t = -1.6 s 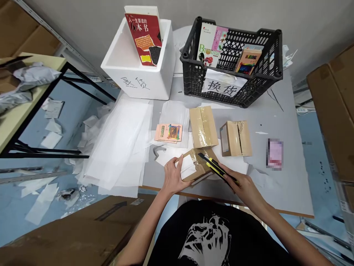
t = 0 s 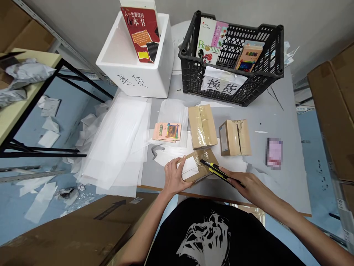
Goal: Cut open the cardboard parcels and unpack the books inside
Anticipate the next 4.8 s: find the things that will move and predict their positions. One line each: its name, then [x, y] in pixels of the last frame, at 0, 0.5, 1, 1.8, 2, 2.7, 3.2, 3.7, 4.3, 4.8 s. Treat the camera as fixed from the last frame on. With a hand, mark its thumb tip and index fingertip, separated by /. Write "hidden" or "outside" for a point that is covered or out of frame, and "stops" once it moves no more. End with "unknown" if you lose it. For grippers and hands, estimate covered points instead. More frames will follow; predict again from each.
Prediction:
small cardboard box with white labels: [198, 166] [199, 166] [201, 166] [194, 180] [180, 178] [176, 166] [177, 164] [178, 165] stops
yellow and black utility knife: [218, 171] [226, 186] [248, 180] [212, 181] [185, 180] [160, 172] [163, 176] [166, 180] [195, 202] [232, 181]
left hand: [192, 179]/[186, 156] [194, 180]/[189, 157] [200, 176]/[189, 157] [182, 182]/[182, 175] [175, 188]/[174, 185] [175, 171]/[165, 164] [174, 172]/[165, 164] [174, 171]/[165, 163] [173, 171]/[164, 163] [180, 171]/[163, 162]
right hand: [228, 180]/[220, 169] [235, 192]/[223, 181] [255, 195]/[251, 178] [210, 184]/[208, 176] [193, 179]/[191, 171] [188, 172]/[176, 160] [188, 178]/[176, 166] [192, 184]/[177, 172] [220, 212]/[197, 195] [245, 193]/[233, 179]

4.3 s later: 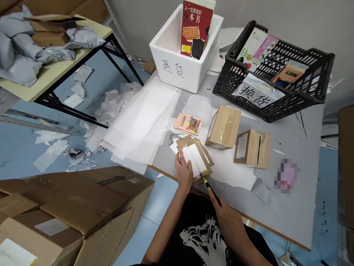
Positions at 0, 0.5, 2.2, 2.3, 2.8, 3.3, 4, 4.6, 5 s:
small cardboard box with white labels: [195, 157] [196, 158] [191, 160] [190, 160] [189, 166] [191, 160] [180, 146] [181, 160] [148, 136]
yellow and black utility knife: [211, 191] [243, 186] [243, 194] stops
left hand: [188, 160]/[180, 150] [194, 162]/[181, 149] [182, 160]/[182, 157] [180, 158]/[180, 157] [177, 151]/[181, 137] [172, 151]/[174, 145] [152, 159]/[156, 141] [169, 169]/[167, 162] [127, 145]/[131, 146]
right hand: [225, 211]/[207, 189] [249, 203]/[239, 186] [205, 166]/[202, 160] [207, 164]/[203, 165] [208, 160]/[205, 160] [200, 162]/[210, 152] [207, 158]/[201, 148] [202, 163]/[200, 159] [174, 137]/[174, 133]

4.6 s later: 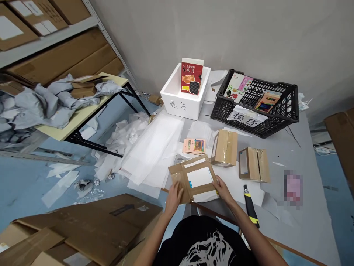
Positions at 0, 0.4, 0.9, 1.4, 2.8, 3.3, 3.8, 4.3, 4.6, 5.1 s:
small cardboard box with white labels: [194, 180] [165, 161] [162, 162] stops
long taped cardboard parcel: [225, 148] [225, 148] [225, 148] [225, 148] [219, 169] [215, 168] [221, 166] stops
yellow and black utility knife: [251, 207] [251, 207] [251, 207] [251, 207] [248, 194] [249, 197] [279, 174] [260, 170] [251, 167] [249, 166]
left hand: [183, 189]/[180, 182] [147, 170]/[149, 171] [149, 172]/[140, 172] [167, 163]/[166, 161] [223, 174]/[214, 159] [228, 169]/[220, 151] [227, 180]/[224, 160] [223, 182]/[222, 161] [224, 183]/[225, 163] [225, 182]/[226, 162]
right hand: [212, 180]/[210, 177] [186, 159]/[185, 156] [203, 172]/[202, 170] [239, 178]/[239, 175] [251, 198]/[255, 194] [245, 201]/[247, 198] [273, 179]/[263, 171] [255, 172]/[244, 166] [252, 172]/[241, 164] [249, 170]/[240, 162]

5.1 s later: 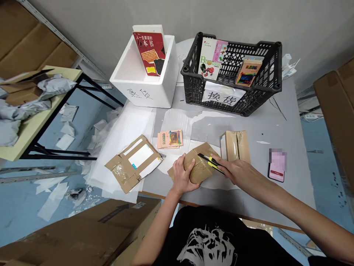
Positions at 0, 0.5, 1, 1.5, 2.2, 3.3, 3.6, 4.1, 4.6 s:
long taped cardboard parcel: [196, 164] [197, 163] [198, 162] [198, 164] [198, 164] [200, 174] [198, 172] [198, 159] [196, 158]
yellow and black utility knife: [215, 164] [219, 166] [221, 166] [222, 171] [225, 176] [232, 184] [235, 187] [237, 181] [212, 162]
left hand: [200, 179]/[196, 159] [200, 176]/[195, 157] [201, 176]/[197, 157] [202, 176]/[198, 158] [202, 176]/[200, 158] [191, 171]/[195, 156] [199, 178]/[212, 178] [191, 174]/[189, 147] [192, 175]/[183, 151]
right hand: [219, 167]/[211, 157] [228, 173]/[215, 159] [238, 172]/[217, 160] [242, 180]/[219, 163] [253, 189]/[225, 169] [229, 177]/[226, 166] [231, 175]/[227, 168] [231, 173]/[225, 164] [218, 165]/[209, 152]

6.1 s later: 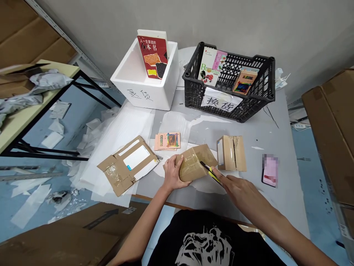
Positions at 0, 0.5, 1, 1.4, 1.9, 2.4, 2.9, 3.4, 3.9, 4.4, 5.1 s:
long taped cardboard parcel: [196, 163] [196, 159] [200, 172] [204, 169] [206, 166] [209, 169] [209, 169] [211, 170] [204, 170] [204, 169] [197, 169]
yellow and black utility knife: [213, 174] [225, 174] [213, 170] [206, 158] [208, 167] [220, 197] [236, 206] [234, 147] [237, 157] stops
left hand: [190, 180]/[183, 155] [193, 175]/[185, 151] [198, 172]/[190, 160] [202, 174]/[196, 161] [201, 174]/[197, 161] [203, 172]/[195, 160] [204, 173]/[195, 161] [211, 171]/[197, 157] [201, 169]/[192, 155] [201, 167]/[193, 155] [187, 162]/[187, 164]
right hand: [228, 185]/[211, 169] [239, 185]/[227, 167] [214, 175]/[213, 161] [211, 169]/[209, 154] [212, 175]/[208, 161] [231, 215]/[219, 194] [254, 229]/[235, 201] [232, 156]/[233, 146] [206, 173]/[215, 162] [206, 173]/[215, 163] [198, 172]/[214, 160]

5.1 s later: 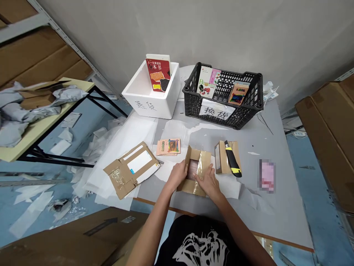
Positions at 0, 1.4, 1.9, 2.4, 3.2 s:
long taped cardboard parcel: [195, 171] [193, 187] [193, 180] stops
yellow and black utility knife: [232, 160] [232, 160] [228, 155] [221, 174] [227, 166]
left hand: [185, 165]/[186, 167] [189, 175]/[195, 163] [192, 171]/[194, 159] [190, 170]/[192, 159] [189, 171]/[193, 162]
right hand: [196, 174]/[211, 163] [200, 173]/[197, 161] [232, 167]/[232, 157] [229, 179]/[219, 171] [235, 169]/[226, 164]

